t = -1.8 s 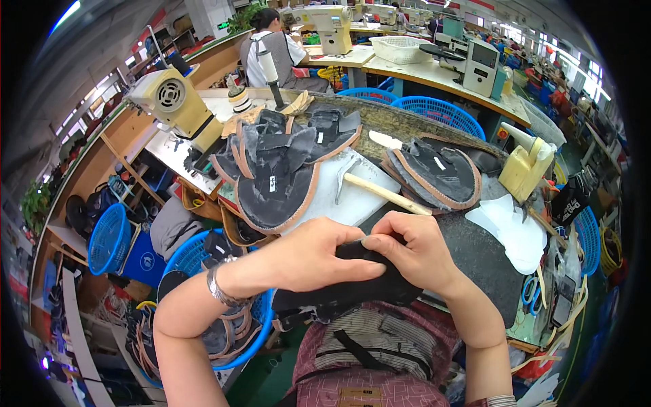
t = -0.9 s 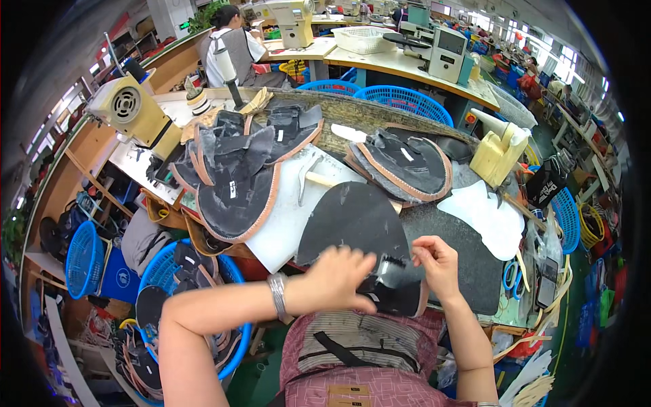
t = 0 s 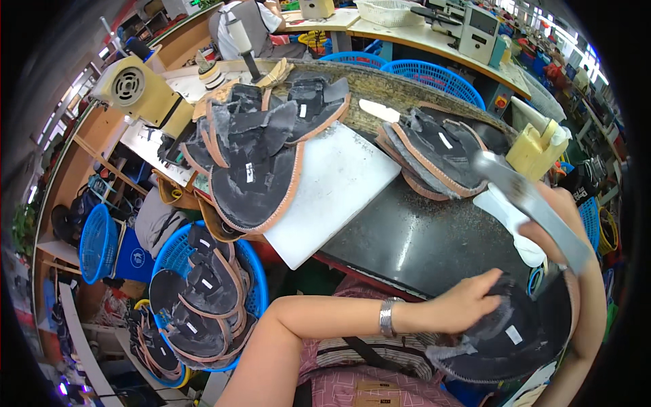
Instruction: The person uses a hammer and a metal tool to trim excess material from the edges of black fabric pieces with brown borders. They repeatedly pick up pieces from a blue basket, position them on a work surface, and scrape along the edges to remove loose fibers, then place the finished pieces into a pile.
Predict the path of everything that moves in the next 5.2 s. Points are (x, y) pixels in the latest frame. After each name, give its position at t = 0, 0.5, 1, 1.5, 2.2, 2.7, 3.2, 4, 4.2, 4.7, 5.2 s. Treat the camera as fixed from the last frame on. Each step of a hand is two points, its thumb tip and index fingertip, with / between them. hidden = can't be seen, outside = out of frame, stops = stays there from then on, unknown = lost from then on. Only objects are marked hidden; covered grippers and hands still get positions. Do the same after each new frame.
metal hammer with wooden handle: (531, 207) (484, 292) (470, 290) (467, 288) (464, 285) (494, 284) (467, 295) (474, 287) (467, 293) stops
black fabric piece with brown border: (509, 331) (441, 311) (435, 298) (433, 299) (444, 309) (464, 291) (429, 298) (445, 296) (431, 293) (438, 298) (425, 292)
left hand: (494, 303)/(497, 287) (431, 279)/(428, 265) (416, 286)/(423, 277) (416, 286)/(425, 274) (424, 299)/(426, 286) (443, 282)/(452, 272) (425, 280)/(431, 273) (423, 286)/(429, 277) (428, 279)/(427, 273) (416, 287)/(423, 277) (416, 280)/(414, 277)
right hand: (513, 230)/(514, 199) (468, 322)/(469, 302) (462, 302)/(465, 285) (464, 296)/(462, 278) (466, 293)/(462, 275) (472, 303)/(476, 296) (462, 304)/(463, 290) (468, 293)/(468, 276) (465, 301)/(466, 283) (463, 299)/(465, 278) (460, 307)/(462, 282)

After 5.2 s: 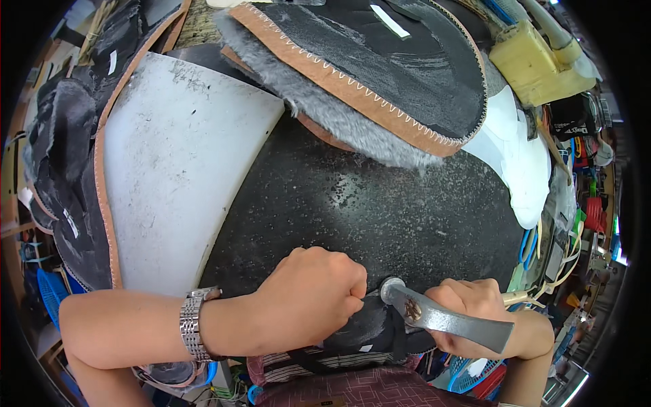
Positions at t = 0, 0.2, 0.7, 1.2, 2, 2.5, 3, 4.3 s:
metal hammer with wooden handle: (437, 315) (439, 322) (421, 337) (414, 339) (402, 327) (399, 335) (391, 340) (386, 328)
black fabric piece with brown border: (371, 328) (384, 332) (362, 341) (351, 319) (362, 338) (345, 335) (334, 330) (335, 334)
left hand: (353, 306)/(349, 299) (338, 323)/(337, 312) (345, 317)/(326, 314) (331, 310)/(317, 296) (324, 322)/(324, 310) (299, 320)/(313, 301) (297, 319)/(308, 302) (310, 324)/(309, 305)
right hand: (429, 334)/(432, 302) (428, 332)/(429, 305) (415, 339)/(413, 320) (414, 335)/(410, 317) (409, 329)/(407, 311) (402, 330)/(398, 312) (398, 335)/(398, 320) (391, 323)/(379, 306)

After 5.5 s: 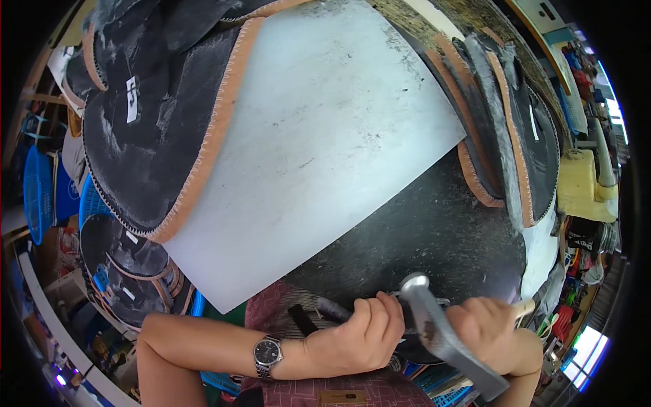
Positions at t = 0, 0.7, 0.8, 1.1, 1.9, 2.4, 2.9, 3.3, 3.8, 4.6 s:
metal hammer with wooden handle: (442, 334) (444, 332) (443, 332) (435, 333) (435, 333) (493, 314) (559, 142) (557, 79) (268, 46) (500, 336)
black fabric piece with brown border: (407, 344) (406, 341) (407, 344) (407, 347) (412, 349) (418, 334) (575, 160) stops
black fabric piece with brown border: (153, 117) (153, 117) (153, 117) (153, 117) (153, 117) (153, 117) (153, 117) (146, 111) hidden (417, 326)
left hand: (383, 320)/(385, 302) (377, 318)/(384, 303) (379, 317)/(384, 303) (383, 314)/(383, 303) (392, 324)/(388, 311) (391, 323)/(404, 301) unknown
right hand: (445, 334)/(447, 312) (440, 333)/(443, 312) (440, 334)/(442, 312) (447, 332)/(443, 311) (438, 335)/(440, 313) (467, 321)/(483, 310) (545, 161)/(543, 158) (514, 65)/(487, 42) (138, 45)/(161, 29) (485, 342)/(487, 335)

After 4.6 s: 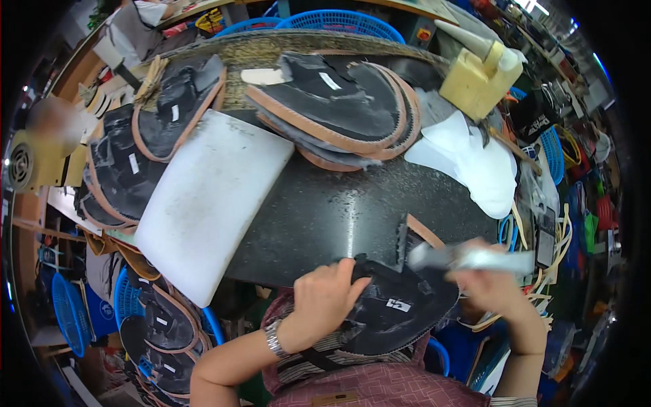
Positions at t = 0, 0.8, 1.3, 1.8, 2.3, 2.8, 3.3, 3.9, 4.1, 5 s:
metal hammer with wooden handle: (470, 260) (414, 295) (407, 292) (413, 286) (429, 266) (432, 277) (391, 314) (387, 313) (397, 306) (385, 304)
black fabric piece with brown border: (397, 300) (383, 311) (390, 320) (394, 314) (398, 310) (372, 306) (349, 307) (345, 312) (347, 313) (361, 320)
left hand: (370, 282)/(356, 262) (353, 281)/(355, 273) (350, 287)/(354, 273) (358, 292)/(357, 283) (369, 299)/(366, 274) (354, 267)/(362, 257) (349, 273)/(338, 269) (329, 284)/(340, 268) (325, 289)/(338, 273) (335, 285)/(337, 273)
right hand: (454, 275)/(455, 269) (416, 296)/(414, 280) (411, 288)/(409, 275) (416, 284)/(404, 266) (423, 276)/(414, 255) (412, 288)/(412, 278) (393, 305)/(396, 292) (391, 304)/(393, 293) (392, 305)/(392, 288) (392, 303)/(386, 278)

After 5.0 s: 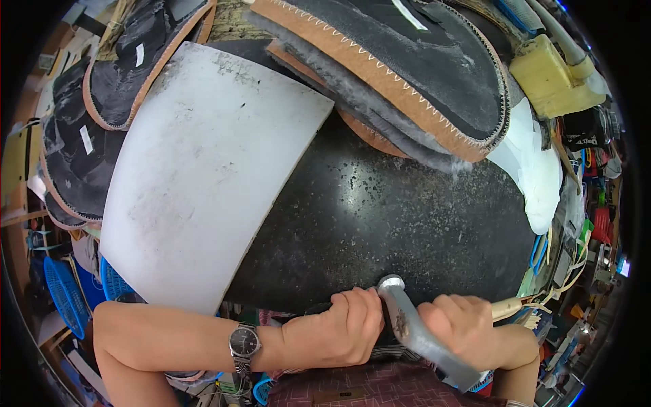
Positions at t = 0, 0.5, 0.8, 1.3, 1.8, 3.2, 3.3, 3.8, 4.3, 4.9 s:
metal hammer with wooden handle: (419, 336) (423, 328) (410, 341) (404, 341) (417, 333) (417, 325) (426, 327) (494, 300) (462, 317) (448, 334)
black fabric piece with brown border: (381, 334) (383, 334) (362, 332) (355, 331) (366, 329) (380, 331) (377, 332) (436, 326) (418, 317) (405, 318)
left hand: (359, 305)/(364, 292) (355, 309)/(361, 295) (350, 305)/(350, 297) (339, 302)/(347, 293) (339, 311)/(350, 296) (348, 325)/(351, 308) (347, 327)/(351, 310) (419, 297)/(421, 289) (396, 297)/(407, 284) (382, 300)/(392, 291)
right hand: (425, 331)/(425, 307) (420, 331)/(426, 314) (414, 332)/(421, 321) (409, 332)/(417, 322) (414, 335)/(418, 317) (422, 322)/(419, 306) (419, 327)/(416, 311) (474, 309)/(478, 298) (463, 312)/(471, 299) (450, 324)/(458, 312)

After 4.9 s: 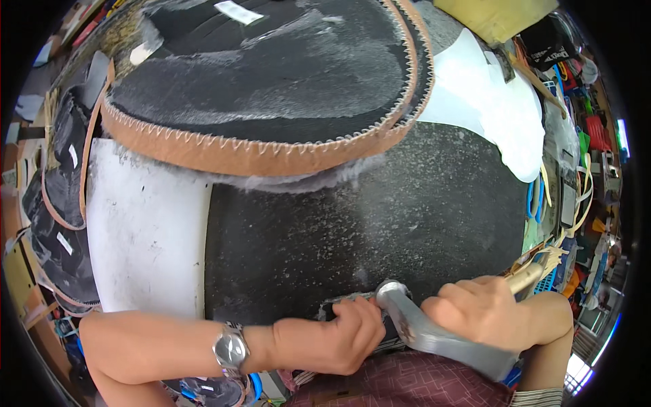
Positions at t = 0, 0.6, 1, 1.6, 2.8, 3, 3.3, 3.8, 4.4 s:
metal hammer with wooden handle: (432, 337) (404, 349) (404, 339) (395, 344) (412, 328) (404, 332) (400, 338) stops
black fabric piece with brown border: (381, 328) (358, 338) (352, 336) (342, 350) (349, 337) (354, 335) (360, 335) (354, 339) (333, 347)
left hand: (353, 313)/(361, 303) (316, 332)/(324, 314) (313, 333)/(317, 314) (318, 354)/(317, 337) (330, 325)/(327, 314) (331, 329)/(330, 319) (339, 328)/(333, 316) (335, 321)/(328, 315) (347, 312)/(339, 313)
right hand: (435, 324)/(440, 312) (417, 337)/(417, 324) (409, 335)/(403, 322) (401, 347)/(387, 328) (415, 331)/(394, 309) (408, 332)/(394, 312) (406, 334)/(388, 315) (406, 333)/(391, 317) (411, 332)/(392, 316)

